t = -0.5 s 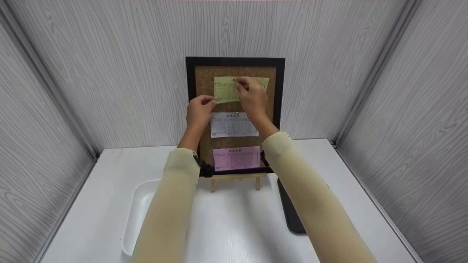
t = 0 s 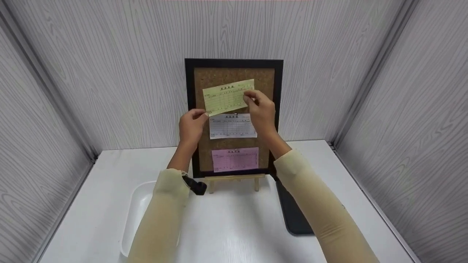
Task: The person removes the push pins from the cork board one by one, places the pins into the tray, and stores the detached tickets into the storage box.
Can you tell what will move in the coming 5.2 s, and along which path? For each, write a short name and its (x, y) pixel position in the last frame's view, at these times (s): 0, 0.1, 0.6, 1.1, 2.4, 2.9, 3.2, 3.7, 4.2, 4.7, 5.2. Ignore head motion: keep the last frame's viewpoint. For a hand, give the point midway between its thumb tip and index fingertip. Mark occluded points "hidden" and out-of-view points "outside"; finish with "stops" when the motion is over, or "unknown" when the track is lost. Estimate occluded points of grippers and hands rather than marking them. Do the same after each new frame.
yellow-green paper ticket: (230, 97) (226, 98) (214, 110) (195, 138) (148, 198) (150, 207) (151, 211) (152, 216) (156, 222) (152, 224) (152, 224)
small metal push pin: (244, 94) (247, 98) (271, 126) (287, 151) (296, 191) (299, 195) (300, 201) (300, 206) stops
left hand: (205, 109) (203, 112) (190, 129) (173, 159) (130, 218) (135, 221) (137, 222) (139, 224) (144, 219) (165, 202) (188, 181)
right hand: (241, 92) (244, 97) (268, 125) (283, 149) (292, 188) (295, 192) (295, 196) (298, 201) (299, 197) (297, 187) (286, 171)

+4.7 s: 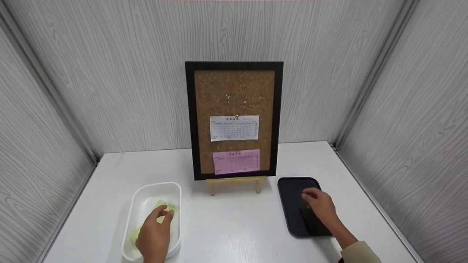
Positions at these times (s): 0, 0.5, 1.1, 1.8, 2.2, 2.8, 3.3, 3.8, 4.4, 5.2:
left hand: (166, 205) (189, 183) (203, 151) (209, 135) stops
right hand: (299, 189) (288, 173) (269, 150) (252, 130) (246, 122) (242, 114) (234, 113) stops

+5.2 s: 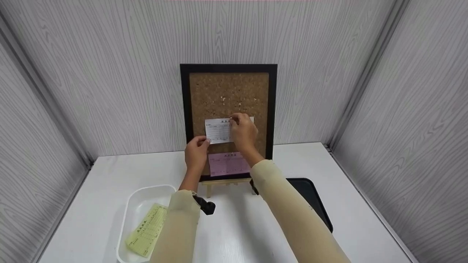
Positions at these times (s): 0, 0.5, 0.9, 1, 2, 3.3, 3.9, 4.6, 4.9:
white paper ticket: (230, 131) (229, 131) (230, 130) (230, 130) (229, 131) (213, 163) (172, 185) (149, 205) (146, 211)
small metal push pin: (231, 118) (231, 119) (231, 119) (231, 119) (229, 120) (271, 171) (293, 188) (299, 199) (303, 204)
left hand: (205, 135) (206, 135) (205, 135) (205, 135) (205, 135) (186, 173) (145, 200) (124, 223) (122, 229)
right hand: (228, 115) (228, 115) (228, 116) (228, 116) (226, 117) (266, 168) (289, 185) (296, 195) (299, 199)

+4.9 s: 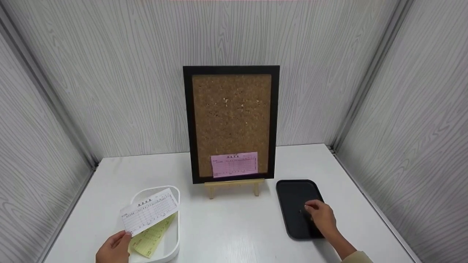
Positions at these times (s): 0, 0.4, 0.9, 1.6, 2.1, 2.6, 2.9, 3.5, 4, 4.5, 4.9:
white paper ticket: (149, 212) (150, 220) (152, 226) (153, 231) stops
small metal push pin: (306, 205) (305, 210) (306, 214) (306, 218) stops
left hand: (126, 229) (129, 230) (135, 230) (135, 225) (158, 208) (181, 192) (197, 179) (211, 165) (210, 161) stops
right hand: (302, 201) (302, 206) (302, 211) (302, 207) (289, 198) (274, 189) (266, 182) (259, 177) (255, 173) (246, 162) (239, 154)

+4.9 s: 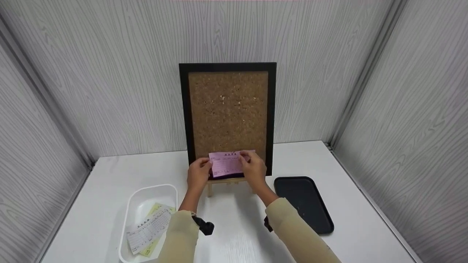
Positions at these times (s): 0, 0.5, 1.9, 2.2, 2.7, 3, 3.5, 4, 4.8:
pink paper ticket: (233, 163) (232, 163) (232, 163) (232, 164) (232, 164) (232, 164) (232, 163) (231, 164) (217, 170)
small metal push pin: (235, 152) (234, 152) (232, 152) (232, 152) (232, 151) (232, 152) (232, 153) (232, 154) (274, 172)
left hand: (208, 156) (208, 157) (208, 157) (208, 158) (208, 158) (208, 158) (208, 158) (207, 157) (188, 168)
right hand: (236, 152) (230, 149) (229, 148) (229, 148) (229, 148) (229, 149) (229, 150) (230, 153) (270, 170)

